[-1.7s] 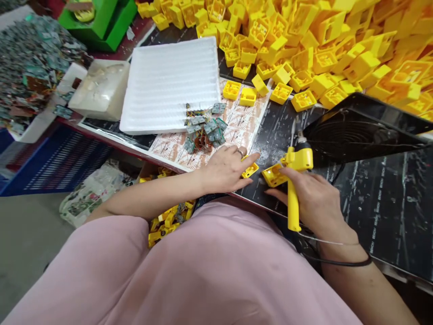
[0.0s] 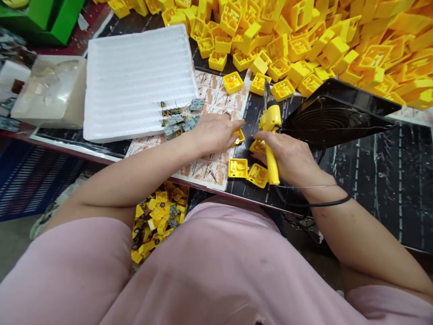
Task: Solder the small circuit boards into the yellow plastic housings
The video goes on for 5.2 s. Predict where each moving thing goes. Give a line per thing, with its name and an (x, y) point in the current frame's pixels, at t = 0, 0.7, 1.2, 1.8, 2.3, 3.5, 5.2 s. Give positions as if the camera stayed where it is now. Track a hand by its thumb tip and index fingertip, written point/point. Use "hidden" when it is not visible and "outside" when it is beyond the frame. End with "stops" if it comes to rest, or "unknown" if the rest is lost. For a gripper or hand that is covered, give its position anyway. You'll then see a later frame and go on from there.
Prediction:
yellow soldering gun: (270, 134) (292, 139) (285, 163) (275, 160) (291, 169) (320, 200) (306, 196)
yellow plastic housing: (238, 136) (241, 151) stops
yellow plastic housing: (258, 146) (264, 154) stops
small wired circuit board: (197, 105) (197, 105) (197, 108) (227, 147) (248, 169) hidden hidden
left hand: (237, 135)/(239, 125) (200, 96)/(201, 93) (197, 108)/(190, 105) (230, 137)/(218, 146) (246, 162)/(251, 156) (225, 172)/(224, 174) (228, 162)/(228, 162)
right hand: (256, 153)/(254, 138) (267, 162)/(266, 145) (262, 175)/(263, 164) (244, 177)/(240, 166) (257, 175)/(265, 172) (311, 198)/(319, 177) (283, 196)/(304, 175)

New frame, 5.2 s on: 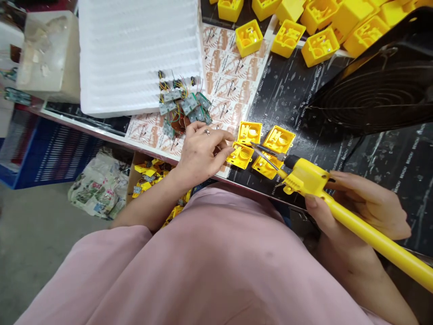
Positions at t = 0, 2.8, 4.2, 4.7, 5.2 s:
yellow soldering gun: (326, 197) (323, 167) (374, 197) (309, 195) (320, 193)
left hand: (233, 147)/(233, 146) (196, 85)/(193, 88) (238, 137)/(237, 140) (238, 138)/(237, 140) (241, 136)/(235, 140)
right hand: (294, 192)/(330, 171) (293, 167)/(298, 148) outside/(397, 163) (287, 187)/(300, 196) unknown

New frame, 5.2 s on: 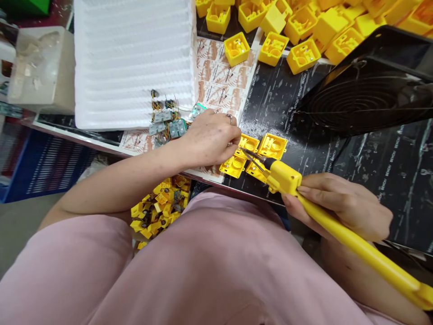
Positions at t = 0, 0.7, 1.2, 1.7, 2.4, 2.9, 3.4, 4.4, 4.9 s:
yellow soldering gun: (309, 195) (325, 192) (323, 189) (313, 189) (298, 189) (324, 186) hidden hidden (323, 200)
left hand: (234, 142)/(229, 146) (233, 143)/(229, 144) (216, 144)/(219, 146) (229, 138)/(230, 140) (235, 136)/(232, 137) (236, 136)/(233, 138) (199, 92)/(196, 91) (251, 141)/(247, 144) (251, 142)/(247, 144)

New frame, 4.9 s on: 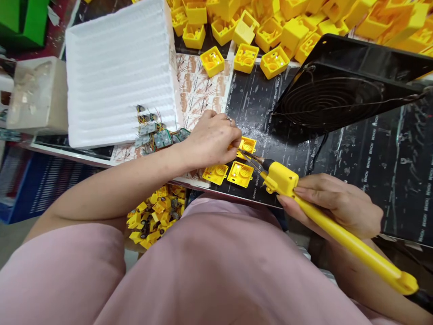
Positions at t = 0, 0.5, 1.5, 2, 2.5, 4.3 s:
yellow soldering gun: (298, 198) (312, 193) (306, 192) (319, 186) (319, 192) (295, 178)
left hand: (233, 146)/(230, 148) (233, 145)/(231, 148) (233, 146)/(229, 149) (218, 96)/(215, 96) (237, 137)/(236, 141) (162, 118)/(163, 120)
right hand: (277, 194)/(296, 199) (305, 202)/(309, 198) (298, 199)/(302, 202) (299, 184)/(332, 159) (302, 187)/(323, 170) (274, 184)/(265, 175)

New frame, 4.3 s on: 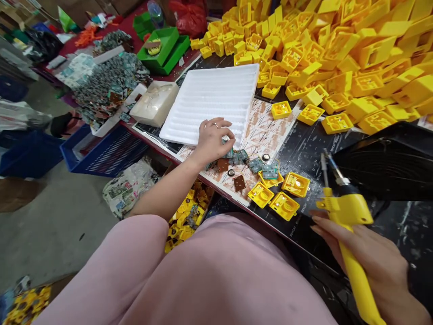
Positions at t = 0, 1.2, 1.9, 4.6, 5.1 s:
yellow soldering gun: (348, 230) (385, 277) (348, 264) hidden hidden
small wired circuit board: (230, 146) hidden hidden hidden (261, 188)
left hand: (231, 137)/(229, 139) (270, 188)/(265, 190) (271, 190)/(265, 191) (280, 183)/(271, 185) (280, 185)/(289, 165)
right hand: (319, 228)/(312, 214) (371, 268)/(401, 248) (332, 259)/(337, 266) unknown

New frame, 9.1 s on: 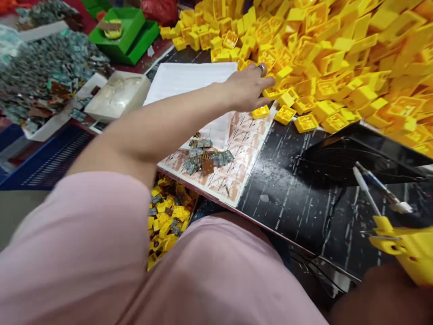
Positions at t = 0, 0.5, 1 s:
yellow plastic housing: (260, 112) (249, 147) (243, 184)
yellow plastic housing: (285, 115) (289, 137) (279, 191)
yellow plastic housing: (273, 92) (278, 121) (275, 161)
left hand: (264, 103)/(270, 87) (267, 140)/(279, 119) (237, 174)/(244, 173)

